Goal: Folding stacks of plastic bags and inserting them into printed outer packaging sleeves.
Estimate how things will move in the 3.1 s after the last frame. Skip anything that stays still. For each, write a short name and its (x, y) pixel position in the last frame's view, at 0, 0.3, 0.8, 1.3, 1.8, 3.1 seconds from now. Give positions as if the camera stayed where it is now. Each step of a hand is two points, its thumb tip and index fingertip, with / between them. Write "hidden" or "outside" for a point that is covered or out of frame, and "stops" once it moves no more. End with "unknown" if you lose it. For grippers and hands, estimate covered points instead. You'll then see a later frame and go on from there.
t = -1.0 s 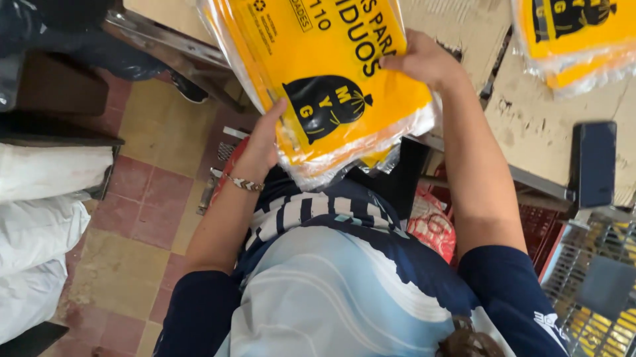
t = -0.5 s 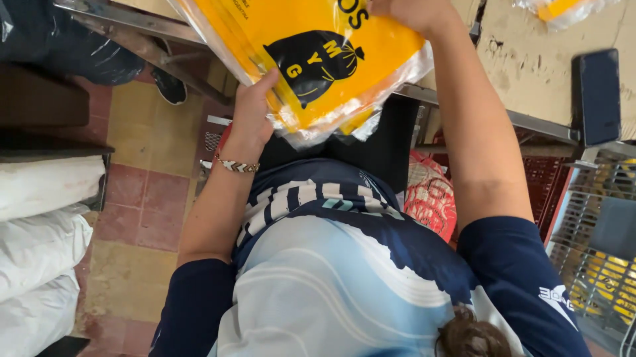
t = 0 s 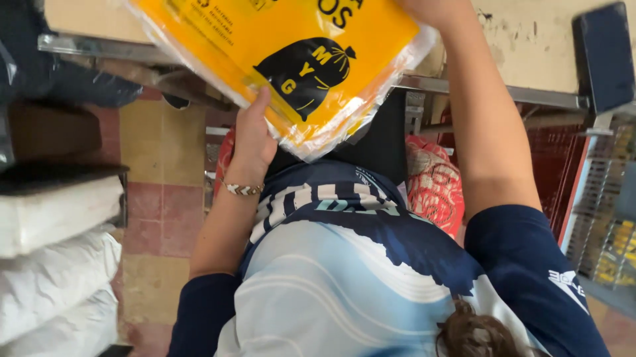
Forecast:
stack of yellow printed plastic sleeves: (278, 35) (285, 32) (294, 24) (297, 20) (289, 26) (276, 44)
left hand: (267, 83)/(272, 83) (277, 79)/(280, 83) (282, 80)/(278, 82) (285, 88)/(274, 86) (281, 100)/(273, 92) (258, 95)/(257, 88)
right hand: outside/(414, 5) (381, 132)/(374, 127) (354, 136)/(356, 138) (357, 139)/(345, 128) (411, 66)/(390, 68) unknown

